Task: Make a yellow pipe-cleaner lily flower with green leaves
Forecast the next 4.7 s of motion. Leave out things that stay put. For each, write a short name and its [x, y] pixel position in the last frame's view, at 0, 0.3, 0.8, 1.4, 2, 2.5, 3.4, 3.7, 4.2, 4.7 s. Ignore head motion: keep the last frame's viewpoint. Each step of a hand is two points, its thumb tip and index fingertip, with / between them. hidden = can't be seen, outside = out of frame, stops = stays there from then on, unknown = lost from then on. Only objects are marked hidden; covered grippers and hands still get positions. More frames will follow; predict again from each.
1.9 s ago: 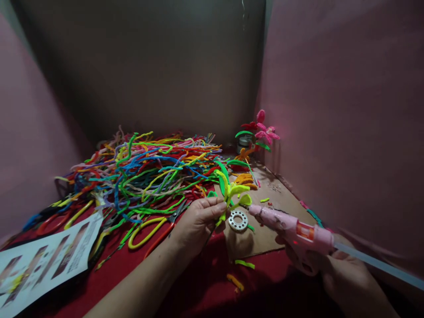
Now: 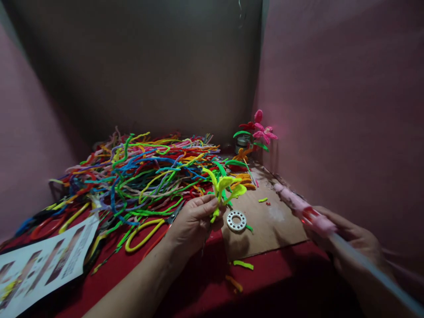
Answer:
yellow pipe-cleaner lily: [222, 191] [222, 188] [222, 188] [231, 195] [233, 198] [231, 199] [234, 201] [235, 204] [235, 200] [238, 210]
pink hot glue gun: [314, 221] [287, 206] [289, 202] stops
left hand: [223, 202]/[224, 203] [223, 202]/[221, 205] [224, 205]/[225, 207] [232, 211]/[237, 218] [228, 211]/[233, 208] [227, 210]/[229, 218] [236, 218]/[234, 223] [234, 223]/[234, 226] [234, 219]/[232, 220] [238, 230]/[247, 231]
right hand: [308, 227]/[301, 212] [293, 208]/[285, 199] [253, 212]/[245, 205] [242, 212]/[246, 205] [234, 216]/[232, 219] [229, 212]/[233, 227] [232, 215]/[235, 220] [232, 216]/[241, 223] [234, 215]/[237, 217] [236, 220]/[240, 235]

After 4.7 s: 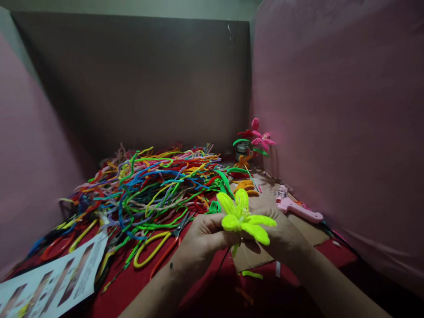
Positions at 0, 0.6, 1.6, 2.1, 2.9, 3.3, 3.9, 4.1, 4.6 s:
yellow pipe-cleaner lily: [242, 218] [232, 211] [220, 188] [220, 200] [222, 198] [224, 199] [226, 193] [226, 191] [222, 192]
left hand: [244, 238]/[252, 238] [232, 224]/[232, 219] [224, 204]/[227, 207] [223, 211]/[216, 232] [225, 210]/[224, 228] [226, 210]/[224, 227] [230, 210]/[229, 211] [227, 205]/[222, 199] [222, 204]/[218, 205]
right hand: [241, 228]/[246, 244] [230, 216]/[239, 237] [222, 198]/[219, 203] [223, 208]/[224, 216] [224, 205]/[217, 214] [225, 208]/[223, 214] [224, 203]/[229, 215] [224, 203]/[226, 209] [223, 203]/[223, 215]

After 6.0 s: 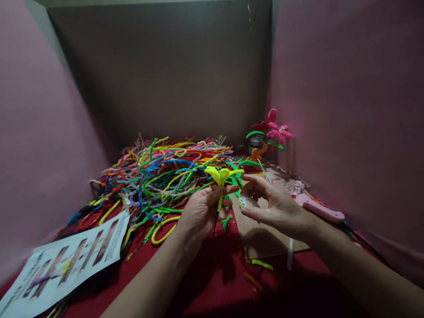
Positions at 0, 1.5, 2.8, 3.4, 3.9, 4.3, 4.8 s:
yellow pipe-cleaner lily: [221, 177] [219, 176] [231, 183] [234, 186] [234, 185] [238, 188] [242, 186]
left hand: [225, 187]/[230, 188] [225, 186]/[225, 191] [235, 195]/[235, 201] [236, 198]/[237, 204] [234, 197]/[236, 204] [236, 201]/[236, 212] [239, 198]/[235, 200]
right hand: [243, 207]/[240, 180] [232, 204]/[225, 190] [235, 197]/[234, 198] [235, 196]/[233, 196] [234, 194]/[234, 192] [237, 204]/[236, 198] [240, 199]/[240, 198]

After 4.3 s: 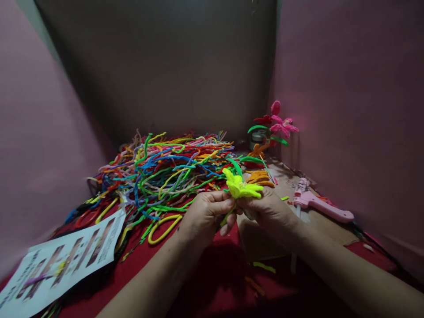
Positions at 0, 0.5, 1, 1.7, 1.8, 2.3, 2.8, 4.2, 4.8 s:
yellow pipe-cleaner lily: [238, 186] [243, 184] [239, 181] [235, 176] [231, 175] [240, 179] [242, 182] [248, 194] [248, 188]
left hand: [236, 200]/[237, 213] [239, 197]/[235, 199] [233, 203]/[239, 204] [234, 193]/[231, 194] [231, 191]/[227, 190] [236, 197]/[235, 199] [234, 202]/[238, 203] [239, 207]/[236, 206] [234, 209]/[242, 201]
right hand: [237, 203]/[236, 197] [240, 198]/[240, 197] [238, 195]/[239, 194] [244, 194]/[244, 195] [245, 194]/[246, 197] [242, 194]/[242, 195] [241, 194]/[239, 195] [241, 209]/[244, 207] [242, 200]/[247, 206]

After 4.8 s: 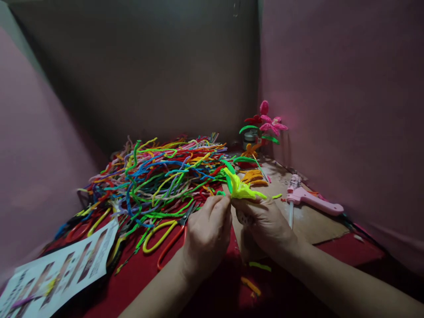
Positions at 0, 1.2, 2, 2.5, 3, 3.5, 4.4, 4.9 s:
yellow pipe-cleaner lily: [239, 189] [232, 186] [237, 188] [236, 188] [237, 187] [237, 186] [215, 172] [208, 167]
left hand: [226, 212]/[234, 202] [230, 200]/[228, 201] [234, 205]/[237, 208] [233, 204]/[233, 219] [238, 204]/[240, 216] [234, 202]/[237, 209] [216, 188]/[216, 200] [209, 183]/[212, 195]
right hand: [233, 202]/[239, 208] [233, 203]/[227, 199] [238, 202]/[237, 199] [237, 201]/[239, 207] [238, 200]/[239, 207] [238, 199]/[237, 204] [218, 185]/[215, 188] [209, 179]/[209, 187]

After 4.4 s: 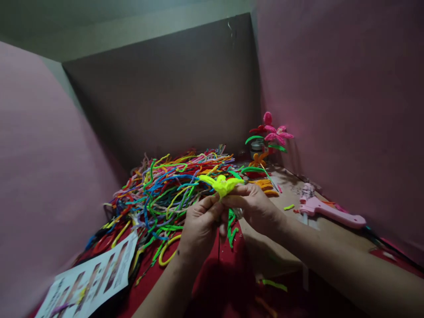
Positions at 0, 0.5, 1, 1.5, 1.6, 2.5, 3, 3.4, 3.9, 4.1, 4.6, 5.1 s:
left hand: [224, 201]/[225, 213] [217, 197]/[221, 208] [217, 199]/[219, 209] [219, 198]/[220, 209] [219, 199]/[222, 210] [224, 203]/[224, 208] [222, 204]/[223, 207] [222, 202]/[224, 213] [216, 204]/[218, 209] [216, 202]/[218, 213] [222, 210]/[223, 215] [214, 208]/[217, 211]
right hand: [225, 200]/[223, 202] [217, 193]/[217, 200] [215, 203]/[214, 195] unknown

